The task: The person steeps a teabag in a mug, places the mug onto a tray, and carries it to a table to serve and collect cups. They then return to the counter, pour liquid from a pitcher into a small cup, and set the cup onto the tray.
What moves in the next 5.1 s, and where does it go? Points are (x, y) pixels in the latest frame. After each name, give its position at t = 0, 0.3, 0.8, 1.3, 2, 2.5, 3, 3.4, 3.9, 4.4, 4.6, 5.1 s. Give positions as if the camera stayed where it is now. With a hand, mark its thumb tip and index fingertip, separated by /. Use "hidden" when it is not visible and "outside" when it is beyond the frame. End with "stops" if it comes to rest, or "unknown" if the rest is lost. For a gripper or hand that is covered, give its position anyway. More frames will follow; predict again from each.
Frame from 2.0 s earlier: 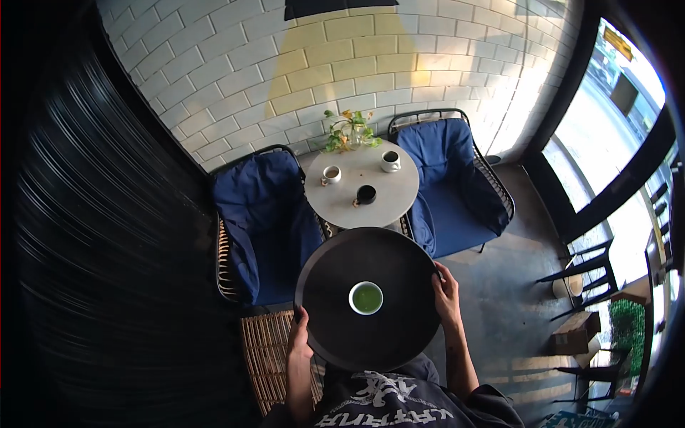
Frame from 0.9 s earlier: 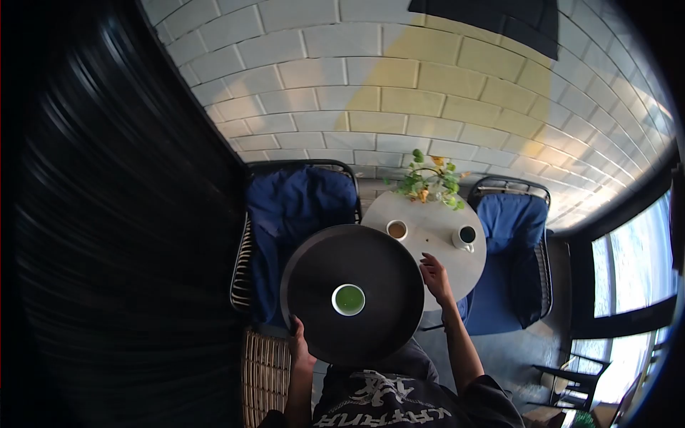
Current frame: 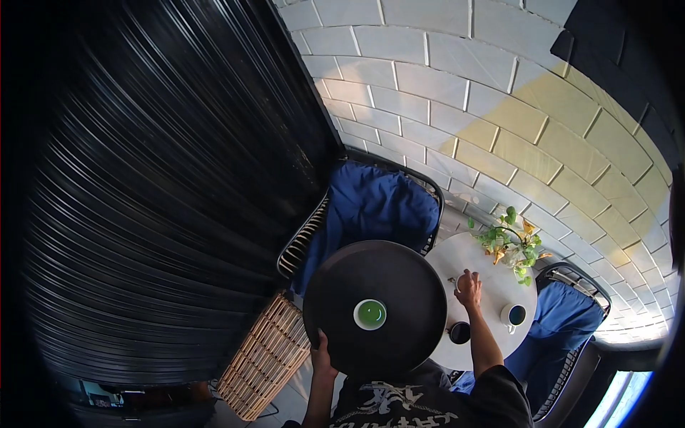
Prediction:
round dark serving tray: (375, 308) (386, 307) (399, 311) (409, 311) (380, 322) (369, 328) (370, 326) (380, 324) (385, 326) (405, 333) (425, 357) outside
small teal cup with white interior: (370, 315) (381, 312) (395, 314) (408, 313) (465, 285) (459, 282) stops
white mug with brown handle: (462, 284) (481, 302) (487, 306) (490, 305) (490, 305) (490, 305) (490, 305) (486, 305) (486, 308) (492, 359) (471, 399) outside
left hand: (321, 332)/(326, 325) (331, 326)/(337, 320) (343, 322)/(346, 318) (355, 319)/(359, 316) (331, 334)/(338, 334) (323, 343)/(328, 343) (323, 341)/(330, 341) (333, 338)/(341, 338) (335, 340)/(345, 338) (350, 333)/(359, 330) (370, 347)/(378, 347) (419, 418)/(415, 412)
right hand: (455, 293)/(464, 269) (472, 311)/(487, 290) (486, 306)/(499, 294) (423, 335)/(430, 288) (453, 292)/(472, 272) (448, 285)/(466, 274) (446, 286)/(466, 273) (478, 309)/(493, 284) (474, 319)/(488, 295) (477, 362)/(502, 341) (459, 393)/(487, 381) outside

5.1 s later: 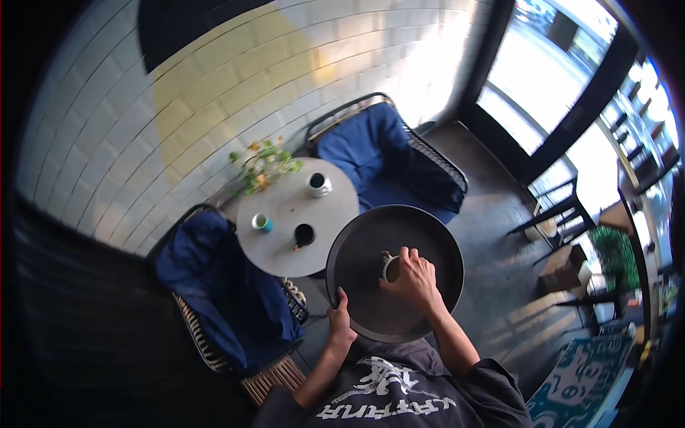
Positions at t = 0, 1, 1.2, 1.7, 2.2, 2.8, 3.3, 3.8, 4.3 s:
round dark serving tray: (395, 273) (557, 295) (569, 283) (581, 239) (554, 233) (539, 263) (537, 263) (537, 255) (549, 243)
white mug with brown handle: (395, 270) (586, 286) (594, 273) (602, 230) (586, 221) hidden hidden hidden (578, 230)
left hand: (341, 288)/(345, 293) (545, 266)/(536, 273) (560, 253)/(551, 261) (570, 214)/(566, 223) (545, 221)/(538, 229) (531, 255)/(524, 265) (527, 254)/(521, 266) (527, 246)/(523, 256) (538, 232)/(535, 240)
right hand: (383, 283)/(404, 257) (579, 281)/(576, 285) (590, 276)/(586, 280) (598, 244)/(596, 252) (585, 233)/(584, 236) (552, 232)/(552, 233) (556, 227)/(556, 228) (560, 227)/(560, 228) (580, 240)/(578, 243)

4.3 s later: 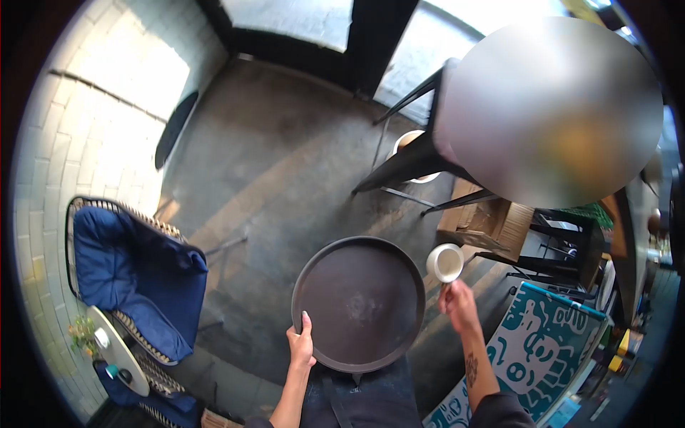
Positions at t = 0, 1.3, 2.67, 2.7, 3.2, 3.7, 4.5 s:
round dark serving tray: (359, 305) outside outside outside outside outside outside
white mug with brown handle: (445, 262) outside outside outside outside outside outside
left hand: (302, 313)/(313, 314) outside outside outside outside outside outside
right hand: (454, 283)/(447, 291) outside outside outside outside outside outside

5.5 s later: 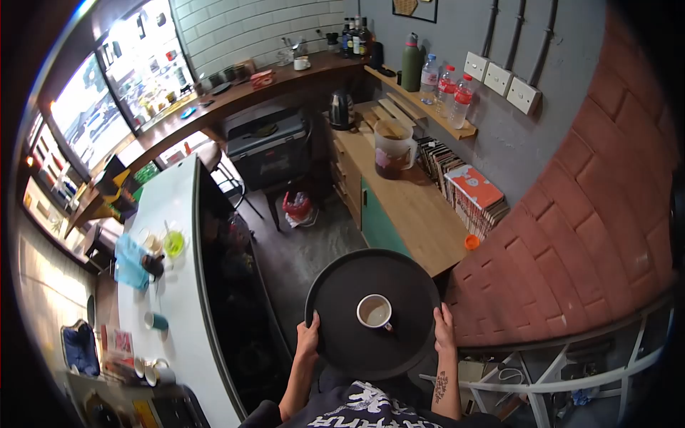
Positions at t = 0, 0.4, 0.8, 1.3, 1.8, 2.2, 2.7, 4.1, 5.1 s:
round dark serving tray: (374, 315) (389, 259) (402, 230) (416, 213) (416, 213) (416, 213) hidden hidden hidden
white mug with brown handle: (375, 311) (390, 252) (403, 223) (417, 205) (402, 201) (299, 197) (178, 270) (154, 311) (156, 304)
pair of white mugs with gold handles: (153, 370) (153, 370) (153, 370) (153, 370) (153, 370) (153, 370) (153, 370) (148, 369) (126, 323)
left hand: (316, 311)/(326, 318) (348, 246)/(351, 257) (367, 219)/(369, 228) (383, 209)/(383, 220) (374, 212)/(369, 222) (286, 227)/(291, 232) (185, 291)/(194, 291) (147, 359)/(141, 373) (129, 315)/(121, 320)
right hand: (436, 308)/(439, 301) (436, 269)/(438, 266) (444, 242)/(446, 239) (427, 220)/(422, 227) (411, 217)/(409, 224) (318, 205)/(326, 212) (197, 265)/(208, 269) (167, 301)/(177, 300) (173, 298)/(182, 299)

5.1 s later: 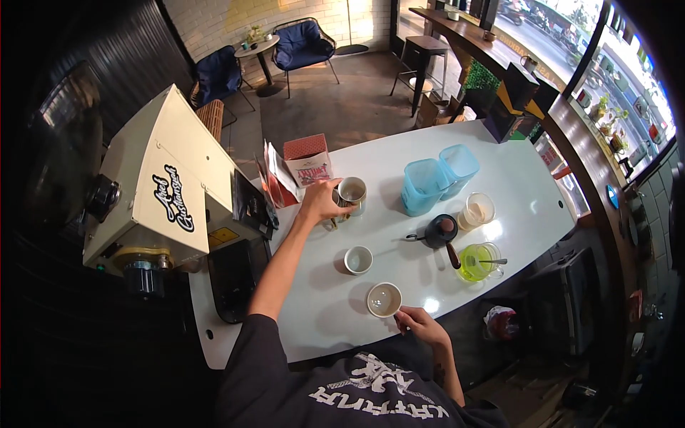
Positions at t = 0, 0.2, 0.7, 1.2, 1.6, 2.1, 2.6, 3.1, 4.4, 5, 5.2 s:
white mug with brown handle: (384, 300) (377, 300) (333, 293) (288, 262) (282, 247) stops
small teal cup with white interior: (358, 260) (358, 260) (358, 260) (358, 260) (358, 260) (358, 260) (359, 260) (360, 261) (426, 283) (427, 282) (437, 284)
glass pitcher of green drink with spoon: (478, 262) (478, 262) (478, 262) (478, 262) (478, 262) (478, 262) (478, 262) (478, 262) (478, 262) (486, 270) (500, 278)
left hand: (357, 209)/(345, 184) (356, 212)/(345, 179) (300, 256)/(292, 237) (264, 318)/(259, 307) (298, 304)/(297, 291) (316, 282)/(311, 265) (320, 283)/(315, 266) (375, 277)/(360, 248) (438, 295)/(437, 274) (438, 294)/(439, 274) (447, 296)/(448, 276)
right hand: (399, 313)/(399, 324) (393, 314)/(393, 325) (346, 304)/(347, 318) (294, 273)/(295, 286) (320, 297)/(324, 284) (374, 286)/(376, 285) (361, 280)/(374, 255) (455, 293)/(454, 294) (499, 258)/(496, 272) (504, 269)/(504, 283) (514, 275)/(518, 288)

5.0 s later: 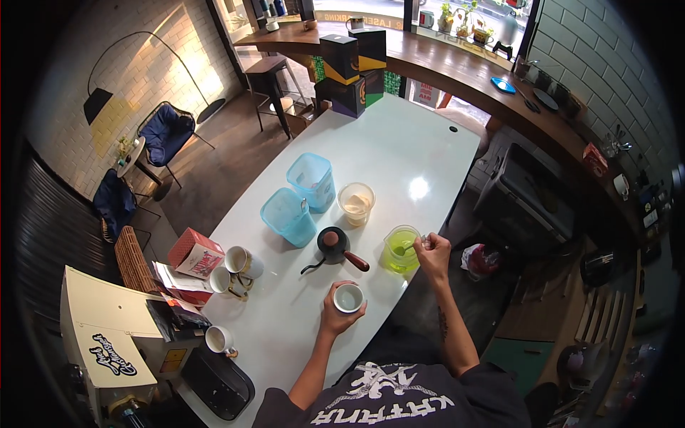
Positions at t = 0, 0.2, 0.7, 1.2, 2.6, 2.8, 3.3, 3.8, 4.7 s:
small teal cup with white interior: (348, 299) (359, 294) (371, 292) (371, 291) (371, 291) (370, 290) (370, 291) (368, 291) (353, 294)
glass pitcher of green drink with spoon: (402, 249) (416, 250) (409, 270) (397, 274) (397, 272) (397, 273) (396, 275) (405, 269) (393, 243)
left hand: (365, 304)/(352, 287) (374, 300)/(362, 283) (387, 299)/(376, 279) (387, 300)/(374, 279) (387, 301)/(374, 278) (387, 300)/(374, 278) (387, 300)/(374, 278) (384, 299)/(373, 279) (370, 302)/(358, 280)
right hand: (418, 238)/(428, 250) (428, 240)/(442, 248) (416, 265)/(434, 266) (397, 280)/(409, 270) (397, 280)/(409, 265) (397, 280)/(409, 266) (396, 281)/(409, 270) (414, 256)/(428, 263) (408, 234)/(416, 249)

